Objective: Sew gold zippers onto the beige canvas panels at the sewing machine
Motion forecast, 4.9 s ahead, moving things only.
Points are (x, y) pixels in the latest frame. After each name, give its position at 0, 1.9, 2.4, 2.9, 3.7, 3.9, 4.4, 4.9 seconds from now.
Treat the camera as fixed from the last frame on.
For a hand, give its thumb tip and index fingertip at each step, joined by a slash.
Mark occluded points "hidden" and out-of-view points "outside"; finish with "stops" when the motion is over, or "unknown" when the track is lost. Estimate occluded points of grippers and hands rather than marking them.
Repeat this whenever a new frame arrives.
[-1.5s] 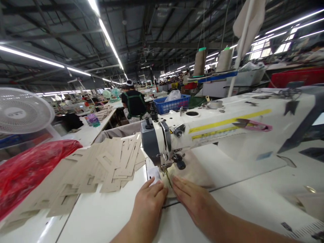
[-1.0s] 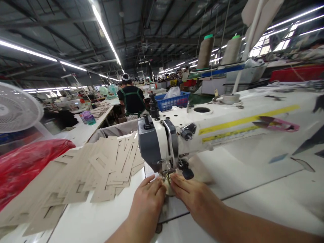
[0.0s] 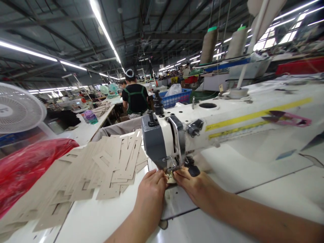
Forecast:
beige canvas panel with gold zipper: (195, 165) (241, 233) (218, 196) (209, 200) (217, 191) (217, 188) (205, 187) (204, 190)
left hand: (166, 181)/(171, 183) (166, 196)/(171, 217) (197, 230)/(206, 217) (168, 199)/(175, 194) (169, 189)/(174, 186) (170, 188)/(176, 184) (169, 184)/(174, 184) (167, 181)/(173, 181)

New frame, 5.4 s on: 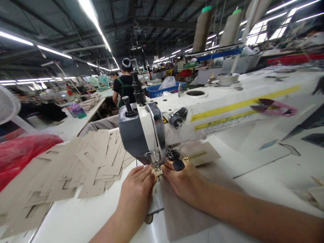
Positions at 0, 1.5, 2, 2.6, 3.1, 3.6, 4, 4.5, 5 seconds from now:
beige canvas panel with gold zipper: (315, 198) hidden outside (267, 212) (233, 237) (209, 215) (223, 221) (236, 225) outside
beige slotted strip: (111, 155) (111, 155) (114, 164) (118, 179) (100, 234) stops
left hand: (153, 178)/(160, 177) outside unknown

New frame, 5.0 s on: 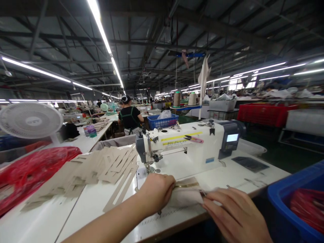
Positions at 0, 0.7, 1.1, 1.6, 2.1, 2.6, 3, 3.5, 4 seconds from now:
beige canvas panel with gold zipper: (186, 193) (181, 200) (177, 196) (173, 195) stops
beige slotted strip: (122, 187) (122, 187) (122, 187) (122, 187) (122, 187) (125, 185) (130, 208) (130, 213) (136, 197)
left hand: (172, 186)/(172, 192) (160, 199)/(155, 178) (168, 219)/(157, 177) (167, 218)/(157, 176) (163, 205)/(164, 203) (129, 222)/(130, 197) outside/(136, 214) outside/(134, 213) (133, 186)/(139, 183)
right hand: (212, 208)/(201, 204) (180, 168)/(183, 170) (180, 170)/(180, 163) (163, 188)/(159, 176) (164, 190)/(159, 179) (159, 192)/(154, 181) (162, 190)/(156, 181) stops

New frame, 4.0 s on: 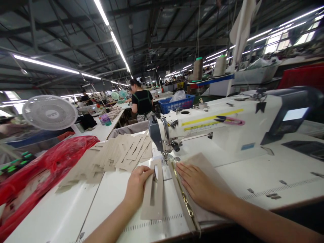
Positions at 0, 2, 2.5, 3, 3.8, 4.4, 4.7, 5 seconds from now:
beige canvas panel with gold zipper: (200, 190) (196, 176) (195, 175) (194, 177) (189, 170) (190, 168) (192, 169) (191, 172)
beige slotted strip: (154, 189) (174, 175) (173, 174) (175, 181) (173, 176) (174, 173) (175, 174) (175, 177)
right hand: (182, 181)/(174, 169) (176, 186)/(171, 165) (177, 185)/(171, 166) (179, 184)/(174, 165) (178, 175)/(168, 164) stops

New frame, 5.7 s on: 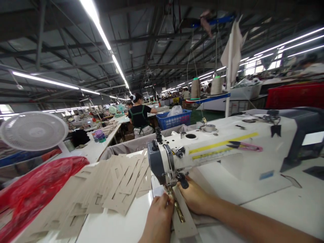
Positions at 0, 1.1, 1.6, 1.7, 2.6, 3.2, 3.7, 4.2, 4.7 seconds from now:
beige canvas panel with gold zipper: (195, 199) (194, 196) (193, 195) (193, 194) (190, 189) (195, 194) (195, 190) (197, 191) (194, 184)
beige slotted strip: (178, 206) (176, 199) (170, 195) (170, 194) (175, 192) (176, 202) (177, 198) (176, 198) (175, 193)
left hand: (170, 208)/(177, 201) (171, 211)/(179, 209) (170, 211)/(167, 222) (170, 206)/(165, 229) (181, 223)/(185, 232) (173, 228)/(183, 218) (175, 220)/(183, 212) (176, 220)/(181, 218) (172, 204)/(178, 202)
right hand: (175, 192)/(173, 194) (178, 193)/(172, 197) (177, 193)/(173, 196) (176, 193)/(175, 196) (178, 181)/(178, 186) (190, 228)/(181, 223) (188, 223)/(181, 215) (191, 225)/(185, 222) (184, 207)/(177, 206)

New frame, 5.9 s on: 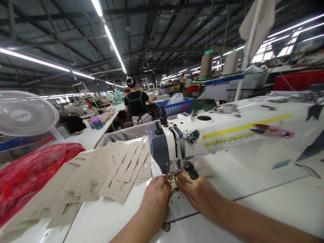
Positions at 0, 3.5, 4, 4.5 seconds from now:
beige canvas panel with gold zipper: (196, 170) (210, 205) (211, 206) (209, 203)
beige slotted strip: (173, 182) (206, 179) (206, 174) (206, 171)
right hand: (180, 183)/(174, 189) (185, 199)/(183, 204) (184, 187)/(175, 187) (182, 184)/(176, 186)

